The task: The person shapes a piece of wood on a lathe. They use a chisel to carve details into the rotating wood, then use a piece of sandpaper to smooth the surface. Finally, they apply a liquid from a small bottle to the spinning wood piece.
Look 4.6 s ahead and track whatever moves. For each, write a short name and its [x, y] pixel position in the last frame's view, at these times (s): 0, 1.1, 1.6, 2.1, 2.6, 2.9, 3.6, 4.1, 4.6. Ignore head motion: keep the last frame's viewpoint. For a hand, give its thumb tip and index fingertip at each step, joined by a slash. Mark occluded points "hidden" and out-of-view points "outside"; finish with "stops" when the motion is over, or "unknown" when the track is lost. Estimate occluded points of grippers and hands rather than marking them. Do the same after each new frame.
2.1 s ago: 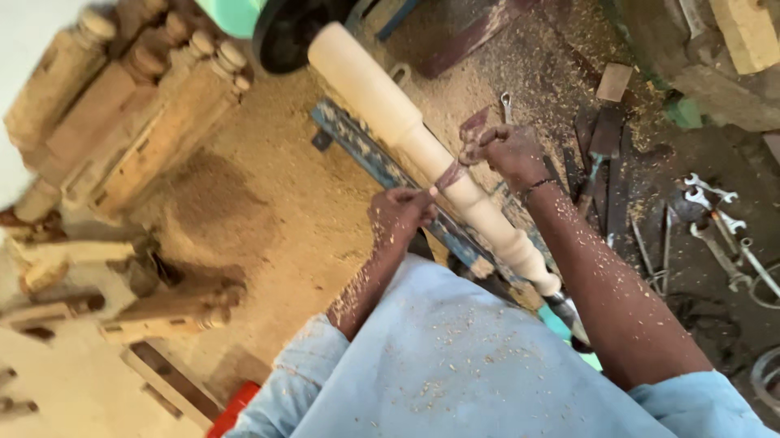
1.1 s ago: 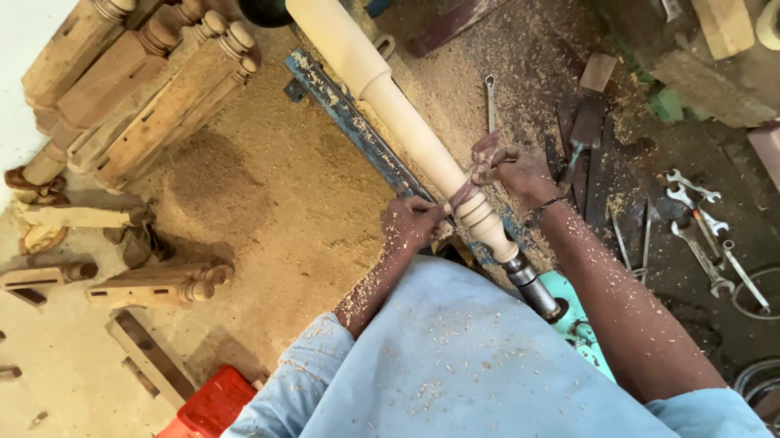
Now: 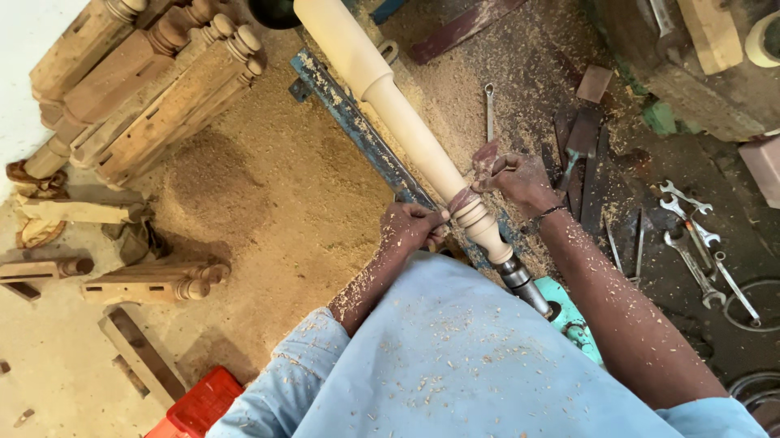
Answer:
long narrow sandpaper strip: [459, 201] [460, 202] [464, 204] [458, 186] [446, 205] [443, 206] [447, 208] [448, 207] [475, 199]
left hand: [446, 213]/[438, 221] [445, 215]/[439, 223] [446, 215]/[441, 222] [434, 198]/[432, 209] [436, 209]/[431, 220] [437, 210]/[431, 220] [440, 212]/[435, 220] [440, 214]/[434, 217] [440, 203]/[444, 209]
right hand: [482, 186]/[491, 180] [481, 185]/[487, 180] [488, 189]/[491, 178] [493, 145]/[509, 126] [446, 196]/[454, 203] [447, 198]/[455, 200] [452, 198]/[458, 201] [454, 203]/[468, 175] [492, 191]/[502, 174]

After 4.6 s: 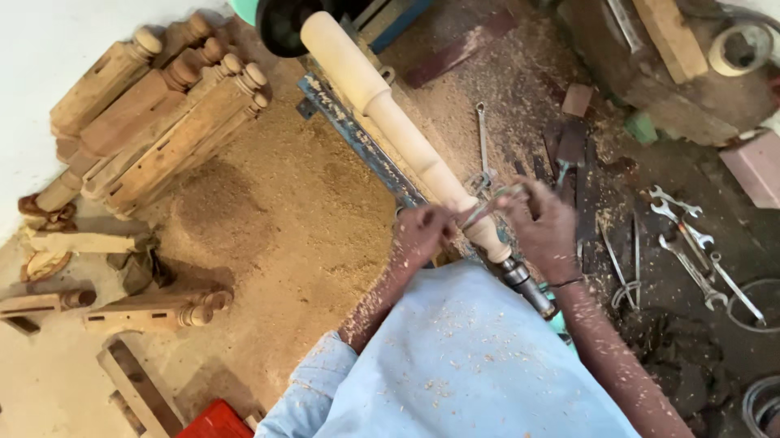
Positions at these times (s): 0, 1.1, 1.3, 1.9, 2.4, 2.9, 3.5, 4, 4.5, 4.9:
long narrow sandpaper strip: [484, 208] [562, 236] [553, 228] [599, 217] stops
small folded sandpaper piece: [506, 208] [506, 208] [506, 208] [525, 187] [539, 153] [511, 131] [424, 106] [415, 95] [413, 92] [411, 88]
left hand: [451, 213]/[454, 219] [440, 196]/[431, 192] [438, 196]/[427, 191] [449, 160]/[441, 156] [453, 155]/[442, 153] [438, 127]/[425, 115] [371, 127]/[368, 139] [376, 122]/[373, 138] stops
right hand: [501, 199]/[510, 183] [583, 234]/[601, 227] [563, 233]/[567, 233] [526, 203]/[535, 205] [536, 174]/[532, 172] [518, 148]/[520, 140] [457, 137]/[436, 113] [448, 121]/[426, 99] [450, 127]/[422, 95] [438, 119]/[420, 92]

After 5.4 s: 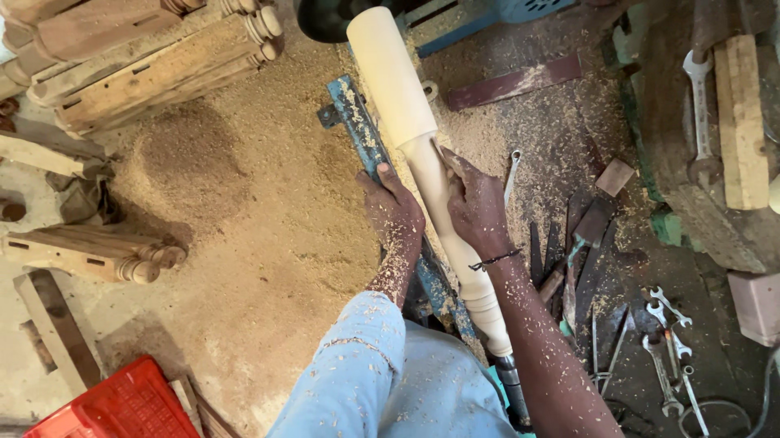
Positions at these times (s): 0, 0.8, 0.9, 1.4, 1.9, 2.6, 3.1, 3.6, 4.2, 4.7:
small folded sandpaper piece: [438, 148] [432, 142] [431, 143] [431, 146] [430, 145] [429, 147] [433, 156] [438, 170] [453, 194] [437, 156]
right hand: [459, 177]/[446, 148] [453, 181]/[436, 139] [452, 178]/[435, 138] [454, 179]/[434, 136] [452, 172]/[433, 135] [452, 172]/[434, 138] [454, 176]/[437, 146] [461, 196]/[440, 159] [474, 216]/[458, 189] [455, 172]/[444, 152]

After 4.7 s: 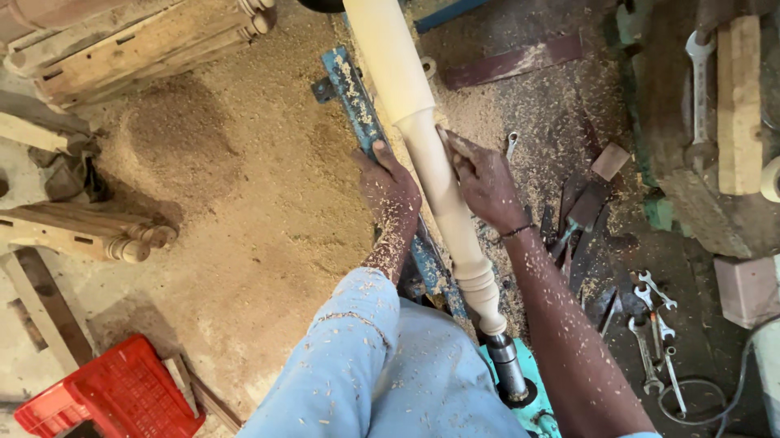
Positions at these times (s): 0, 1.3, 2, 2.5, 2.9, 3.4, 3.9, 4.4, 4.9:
small folded sandpaper piece: [441, 135] [464, 184] [444, 132] [444, 124] [444, 121] [444, 124] [468, 187] [446, 136] [451, 152]
right hand: [458, 152]/[448, 131] [471, 197]/[465, 182] [444, 148]/[453, 136] [435, 137]/[439, 137] [446, 129]/[442, 145] [452, 131]/[446, 158] [470, 183]/[464, 198] [447, 149]/[447, 133] [454, 165]/[449, 152]

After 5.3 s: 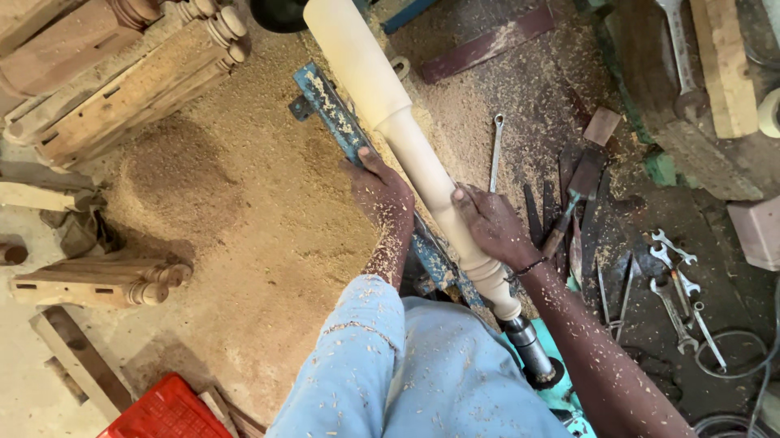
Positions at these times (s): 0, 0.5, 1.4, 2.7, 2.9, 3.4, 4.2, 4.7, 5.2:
small folded sandpaper piece: [462, 191] [474, 212] [474, 224] [450, 173] [464, 190] [499, 174] [528, 194] [476, 196] [445, 210]
left hand: [363, 146]/[343, 159] [358, 144]/[343, 155] [367, 149]/[356, 159] [365, 150]/[355, 162] [366, 149]/[358, 163] [374, 142]/[358, 157] stops
right hand: [456, 190]/[456, 196] [483, 201]/[481, 205] [482, 203]/[466, 203] [447, 171]/[452, 165] [462, 188]/[462, 185] [504, 180]/[491, 179] [532, 189]/[524, 192] [485, 191]/[484, 185] [439, 205]/[459, 204]

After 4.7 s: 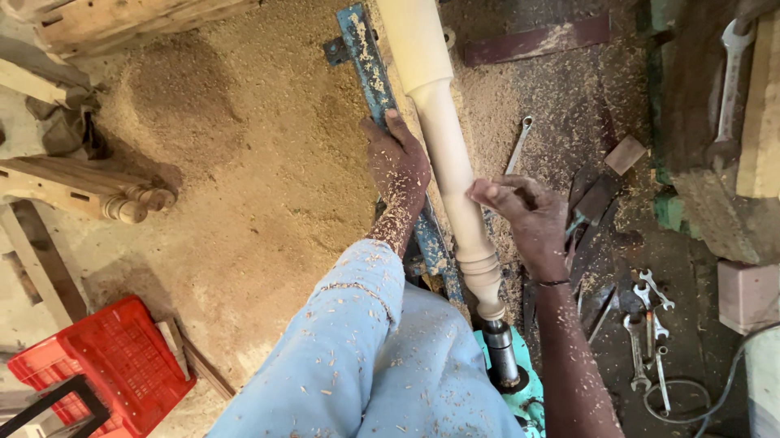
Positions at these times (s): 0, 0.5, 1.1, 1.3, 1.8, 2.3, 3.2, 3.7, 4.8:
small folded sandpaper piece: [484, 192] [450, 199] [442, 163] [435, 146] [439, 167] [451, 212] [487, 218] [494, 224] [489, 210]
left hand: [394, 110]/[376, 121] [390, 111]/[370, 121] [391, 110]/[373, 121] [390, 113]/[378, 124] [388, 113]/[378, 123] [391, 110]/[377, 123] [392, 111]/[365, 118] [388, 111]/[369, 121] [386, 110]/[361, 119]
right hand: [495, 189]/[494, 183] [445, 194]/[465, 197] [440, 156]/[460, 164] [439, 139]/[456, 143] [436, 155]/[454, 161] [449, 204]/[467, 209] [491, 229]/[481, 206] [503, 227]/[511, 214] [499, 216]/[498, 206]

